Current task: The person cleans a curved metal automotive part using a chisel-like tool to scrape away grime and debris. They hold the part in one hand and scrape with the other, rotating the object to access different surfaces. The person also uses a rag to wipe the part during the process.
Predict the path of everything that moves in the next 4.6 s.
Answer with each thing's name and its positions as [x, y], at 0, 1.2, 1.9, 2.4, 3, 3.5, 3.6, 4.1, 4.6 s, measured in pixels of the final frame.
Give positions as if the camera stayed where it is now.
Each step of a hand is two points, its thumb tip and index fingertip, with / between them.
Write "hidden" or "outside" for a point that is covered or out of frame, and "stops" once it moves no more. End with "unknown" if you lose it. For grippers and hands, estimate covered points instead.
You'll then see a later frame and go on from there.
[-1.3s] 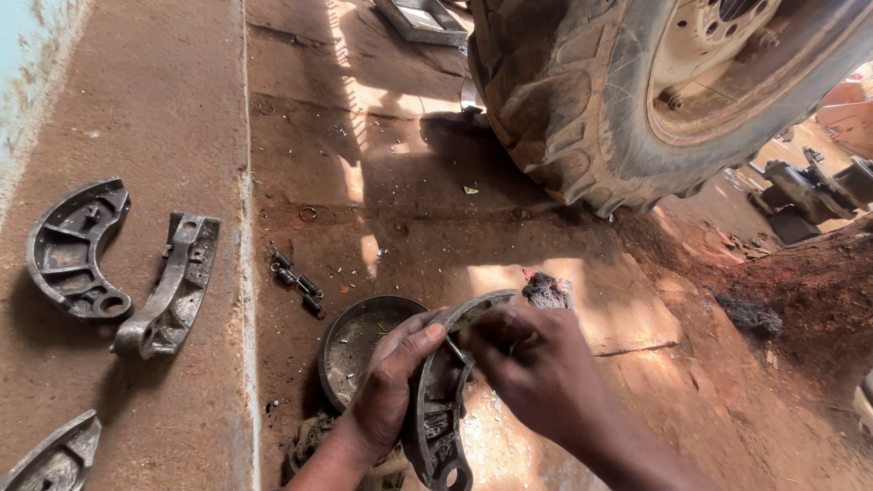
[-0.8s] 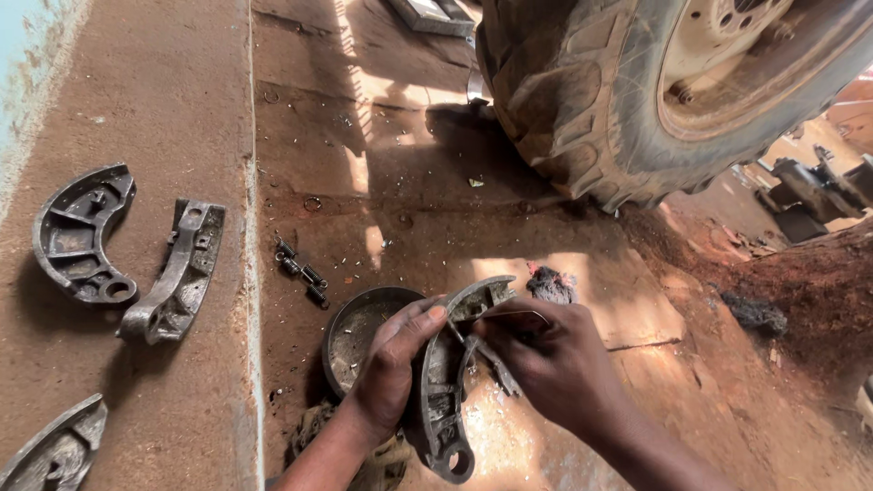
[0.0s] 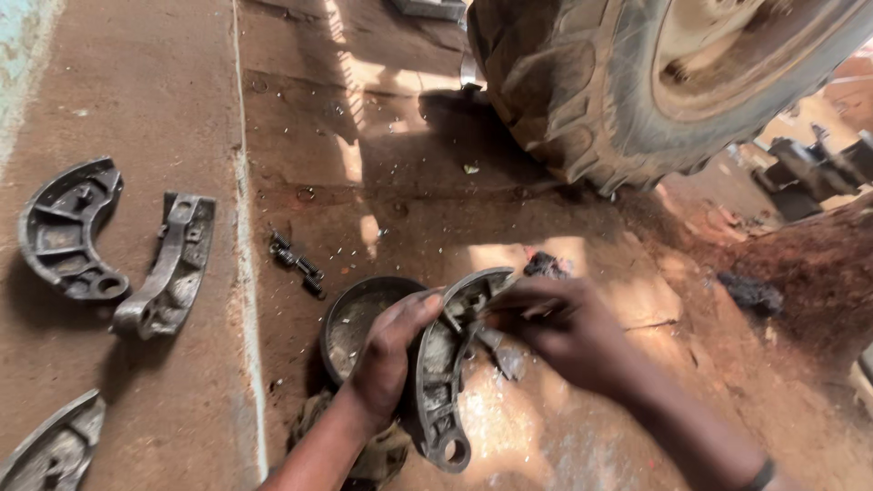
flat rusty scraper blade: [516, 307] [553, 308] [562, 300] [543, 265] [526, 270] [518, 264] [520, 280] [514, 319] [552, 256]
left hand: [428, 298]/[462, 305] [442, 299]/[473, 332] [433, 292]/[477, 323] [438, 296]/[469, 317] [435, 306]/[452, 290] [437, 304]/[453, 286] [438, 303]/[464, 296] [445, 304]/[473, 307] [431, 285]/[474, 320]
right hand: [495, 327]/[487, 313] [526, 328]/[519, 317] [542, 317]/[535, 302] [533, 277]/[527, 274] [512, 278]/[505, 277] [500, 284]/[493, 276] [506, 293]/[499, 285] [497, 333]/[489, 319] [534, 268]/[530, 265]

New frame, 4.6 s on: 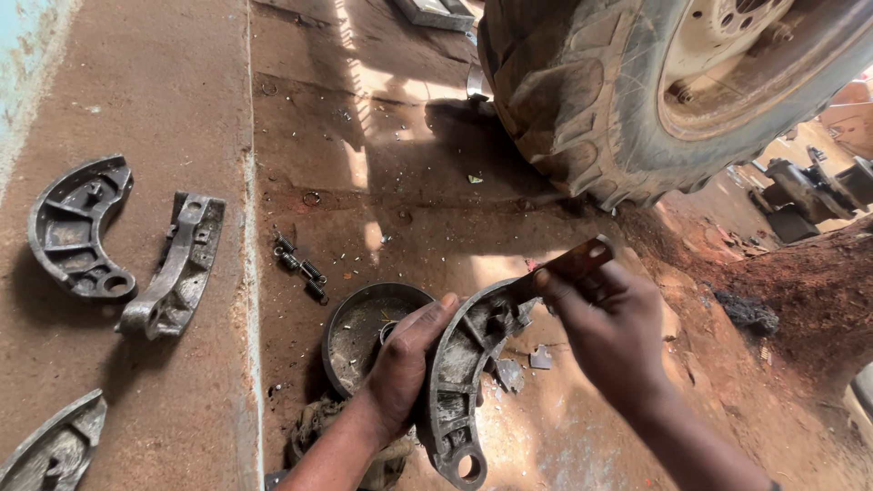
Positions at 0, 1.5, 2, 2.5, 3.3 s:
curved metal brake shoe: [457, 368] [439, 284] [397, 284] [442, 299] [444, 302]
flat rusty scraper blade: [562, 269] [538, 279] [472, 321] [476, 340] [478, 383]
left hand: [443, 294]/[484, 330] [343, 273]/[449, 293] [437, 296]/[411, 347] [441, 291]/[396, 275] [443, 285]/[445, 309]
right hand: [544, 280]/[540, 277] [524, 288]/[515, 294] [464, 325]/[459, 333] [466, 357]/[466, 351] [471, 401]/[461, 378]

